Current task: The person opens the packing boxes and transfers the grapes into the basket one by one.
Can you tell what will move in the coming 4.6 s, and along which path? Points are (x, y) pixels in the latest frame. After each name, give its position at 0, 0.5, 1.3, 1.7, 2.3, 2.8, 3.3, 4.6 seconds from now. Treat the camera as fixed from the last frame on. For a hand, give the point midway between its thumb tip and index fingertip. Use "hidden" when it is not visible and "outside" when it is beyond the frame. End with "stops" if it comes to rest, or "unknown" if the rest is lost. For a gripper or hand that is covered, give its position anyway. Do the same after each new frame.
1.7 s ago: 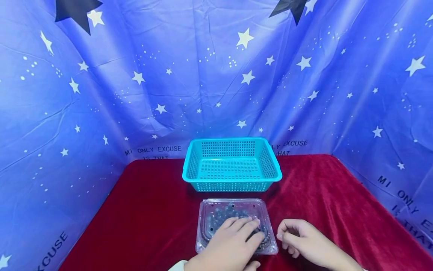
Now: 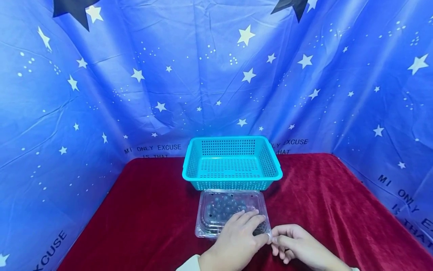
left hand: (271, 239) (273, 238) (273, 238) (273, 236) (270, 236) (270, 237) (267, 236) (255, 235)

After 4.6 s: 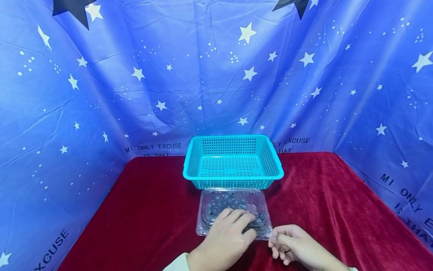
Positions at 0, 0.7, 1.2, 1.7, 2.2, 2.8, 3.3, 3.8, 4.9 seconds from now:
left hand: (256, 235) (254, 236) (251, 235) (249, 235) (247, 234) (245, 233) (244, 233) (243, 229) (236, 221)

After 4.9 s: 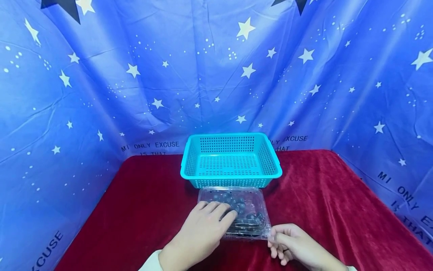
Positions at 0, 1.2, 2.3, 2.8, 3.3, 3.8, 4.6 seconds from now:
left hand: (234, 221) (223, 224) stops

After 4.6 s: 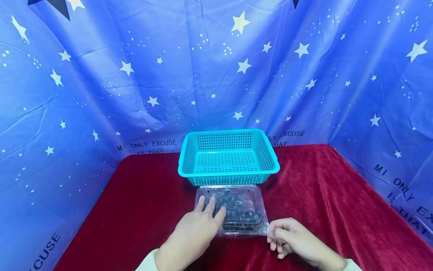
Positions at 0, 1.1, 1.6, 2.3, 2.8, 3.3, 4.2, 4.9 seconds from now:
left hand: (222, 223) (222, 222) (222, 219) (218, 213) (215, 207) (211, 202) (203, 190) (199, 182)

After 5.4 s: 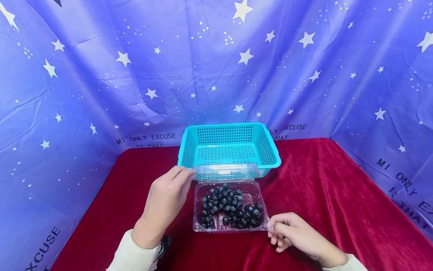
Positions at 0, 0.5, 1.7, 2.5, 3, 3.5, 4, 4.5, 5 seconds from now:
bunch of dark grapes: (223, 199) (223, 199) (223, 199) (223, 199) (223, 199) (223, 199) (223, 199) (219, 209) (223, 209)
left hand: (200, 176) (201, 176) (203, 162) (202, 164) stops
right hand: (276, 233) (276, 234) (259, 212) (228, 196) (214, 196) (212, 199) (217, 202) (220, 207) (228, 203)

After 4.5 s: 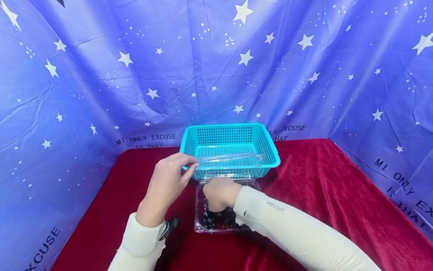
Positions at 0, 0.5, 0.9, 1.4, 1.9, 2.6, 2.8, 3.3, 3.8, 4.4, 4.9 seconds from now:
bunch of dark grapes: (221, 205) (224, 206) (225, 204) (225, 201) (223, 199) (220, 198) (220, 198) stops
right hand: (220, 206) (228, 202) (222, 194) (255, 198) (253, 206) (245, 202) (244, 198) (243, 198) (239, 195) (238, 193) (238, 184)

